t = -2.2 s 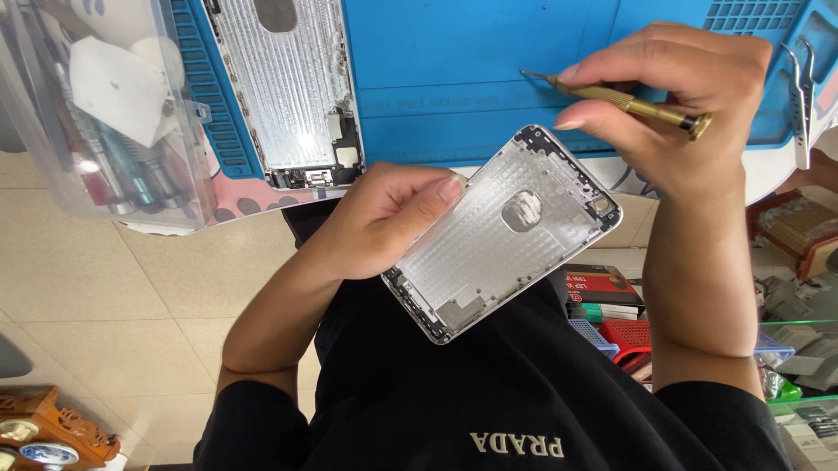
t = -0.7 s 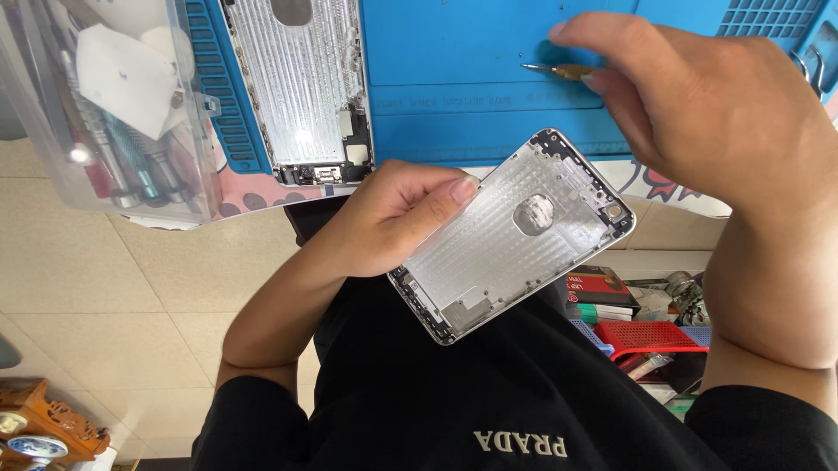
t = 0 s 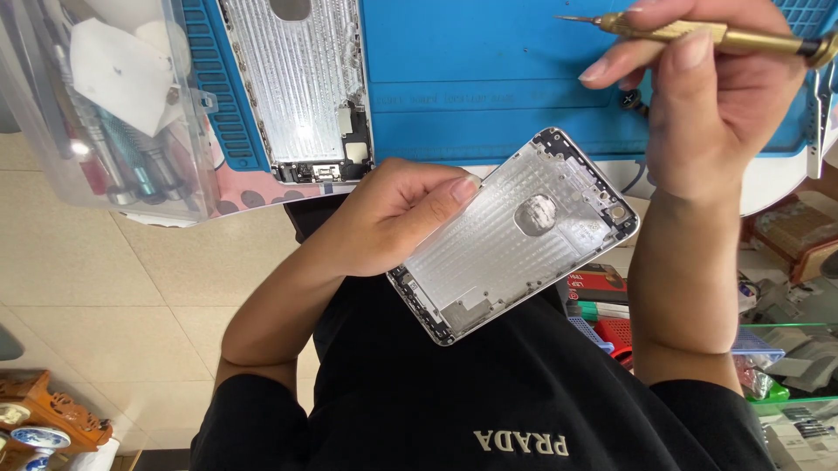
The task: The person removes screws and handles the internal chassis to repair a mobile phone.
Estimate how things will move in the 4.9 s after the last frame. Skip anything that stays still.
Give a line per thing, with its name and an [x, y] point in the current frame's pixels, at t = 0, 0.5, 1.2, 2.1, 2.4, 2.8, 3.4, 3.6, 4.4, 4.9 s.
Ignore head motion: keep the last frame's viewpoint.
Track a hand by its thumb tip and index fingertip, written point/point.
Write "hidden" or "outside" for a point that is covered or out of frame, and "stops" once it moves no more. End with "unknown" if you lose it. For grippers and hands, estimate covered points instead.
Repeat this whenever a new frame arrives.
silver empty phone back housing: [515, 235] [514, 239] [515, 237] [504, 220] [507, 204] [505, 186] [506, 178] [506, 176] stops
brass precision screwdriver with black band: [714, 37] [660, 20] [656, 23] [705, 181] [588, 237] [574, 206] [587, 179] stops
left hand: [466, 190]/[473, 226] [466, 193]/[478, 228] [466, 191]/[476, 227] [459, 174]/[444, 224] [467, 167]/[465, 209] [464, 156]/[465, 203] [465, 153]/[463, 196] [463, 155]/[463, 195] [467, 154]/[462, 199] [468, 153]/[477, 190]
right hand: [682, 62]/[655, 40] [661, 28]/[606, 40] [637, 29]/[589, 36] [683, 171]/[673, 140] [541, 225]/[565, 215] [537, 206]/[552, 200] [541, 181]/[553, 165] [542, 177]/[551, 160] stops

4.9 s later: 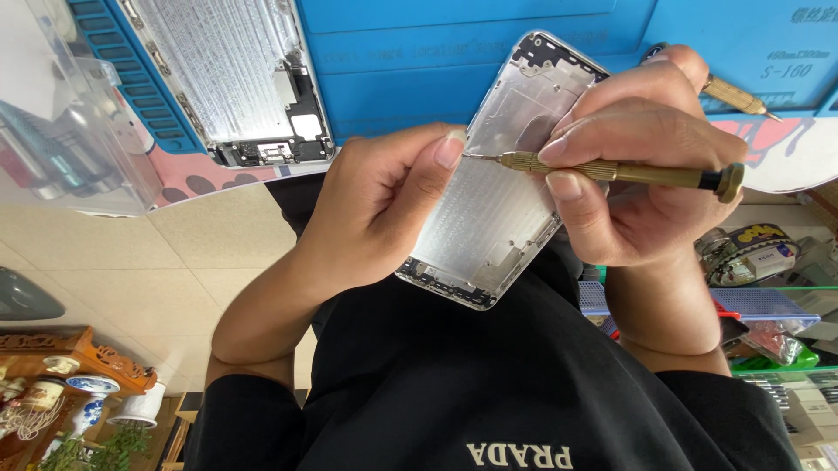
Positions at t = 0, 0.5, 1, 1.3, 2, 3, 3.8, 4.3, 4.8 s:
silver empty phone back housing: [509, 170] [512, 167] [512, 170] [511, 175] [518, 183] [494, 191] [488, 196] [494, 201] [501, 196]
brass precision screwdriver with black band: [608, 170] [606, 173] [601, 183] [595, 194] [558, 234] [539, 207] [524, 233] stops
left hand: [453, 147]/[469, 186] [457, 141]/[485, 160] [453, 141]/[477, 170] [451, 145]/[465, 186] [433, 156]/[451, 206] [406, 158]/[420, 200] [403, 162]/[430, 200] [403, 163]/[435, 199] [407, 160]/[421, 206]
right hand: [547, 168]/[561, 154] [543, 174]/[556, 161] [540, 177]/[548, 168] [539, 183]/[551, 180] [524, 238]/[531, 229] [516, 225]/[565, 211] [489, 225]/[510, 225] [539, 248]/[525, 244] [538, 252]/[520, 243]

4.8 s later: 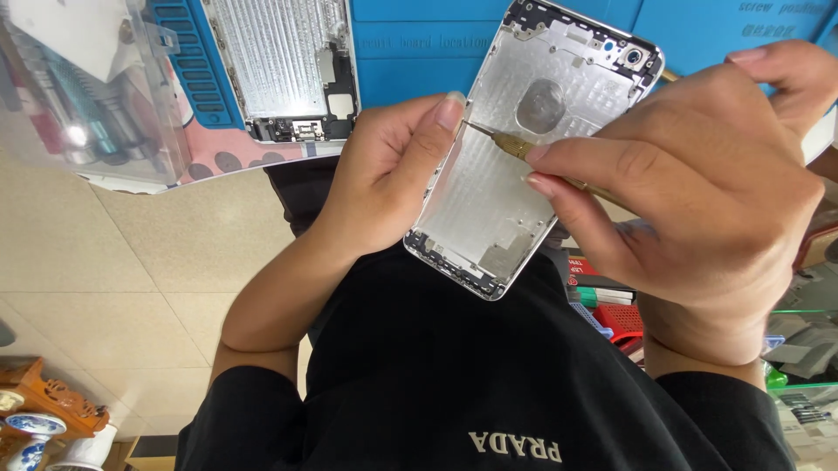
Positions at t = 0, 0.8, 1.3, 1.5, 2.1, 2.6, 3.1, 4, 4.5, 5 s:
silver empty phone back housing: [532, 147] [533, 144] [534, 145] [531, 145] [527, 149] [522, 146] [519, 146] [530, 176] [544, 175] [545, 166]
brass precision screwdriver with black band: [563, 171] [566, 169] [566, 168] [564, 164] [563, 171] [549, 176] [547, 173] outside outside outside
left hand: [450, 110]/[454, 165] [453, 109]/[464, 162] [455, 111]/[460, 170] [451, 112]/[460, 164] [445, 113]/[466, 164] [438, 113]/[444, 167] [438, 113]/[447, 169] [468, 125]/[464, 183] [486, 124]/[509, 158] [486, 116]/[515, 140]
right hand: [572, 187]/[559, 174] [542, 165]/[553, 157] [572, 180]/[566, 165] [547, 172]/[556, 153] [505, 204]/[559, 144] [519, 181]/[547, 163] [551, 188]/[553, 186] outside outside outside

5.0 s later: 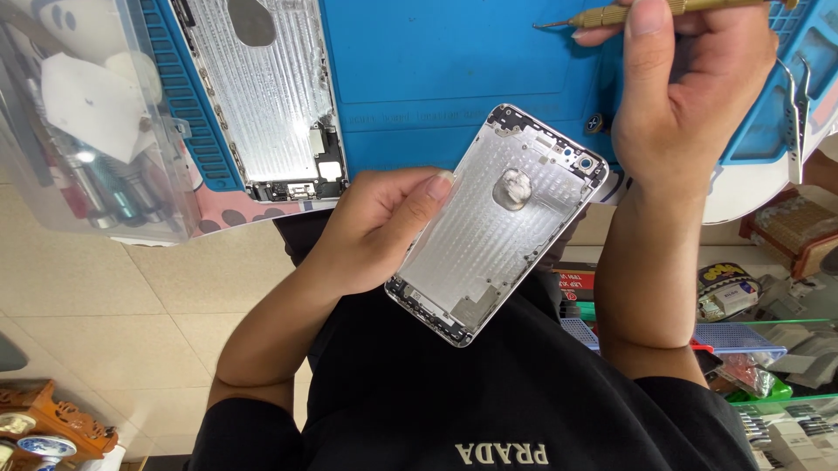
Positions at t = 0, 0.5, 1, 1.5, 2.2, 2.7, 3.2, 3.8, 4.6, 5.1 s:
silver empty phone back housing: [496, 224] [497, 223] [480, 221] [474, 209] [477, 205] [478, 204] [480, 202] [482, 199] [480, 199] [477, 185]
brass precision screwdriver with black band: [674, 7] [659, 12] [628, 198] [542, 187] [541, 181] [543, 180] [541, 178] [542, 176] [538, 175] [617, 153]
left hand: [440, 185]/[472, 199] [442, 183]/[474, 197] [434, 182]/[447, 219] [438, 175]/[474, 180] [438, 175]/[470, 190] [438, 178]/[473, 180] [439, 175]/[473, 176] [437, 172]/[472, 173] [436, 171]/[474, 173] [418, 171]/[457, 176]
right hand: [654, 17]/[644, 11] [644, 15]/[630, 2] [615, 187]/[606, 162] [492, 184]/[500, 181] [493, 177]/[504, 175] [495, 181]/[505, 177] [493, 179]/[508, 177] [491, 177]/[506, 173] [486, 178]/[501, 174] [574, 163]/[577, 132]

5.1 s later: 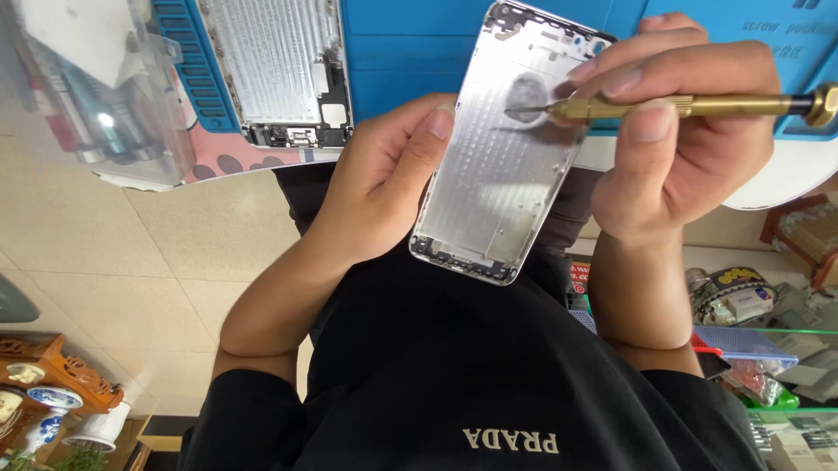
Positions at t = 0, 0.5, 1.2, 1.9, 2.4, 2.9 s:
silver empty phone back housing: [507, 144] [471, 125] [495, 106] [482, 101] [450, 90] [450, 90]
brass precision screwdriver with black band: [681, 106] [618, 162] [569, 110] [559, 111] [565, 200] [568, 252]
left hand: [442, 122]/[482, 135] [408, 148]/[440, 102] [473, 234]/[422, 124] [462, 230]/[426, 148] [444, 230]/[426, 215] [433, 255]/[416, 253]
right hand: [630, 115]/[632, 83] [604, 164]/[599, 129] [550, 111]/[537, 96] [536, 114]/[524, 102] [553, 198]/[545, 175] [552, 256]/[551, 222]

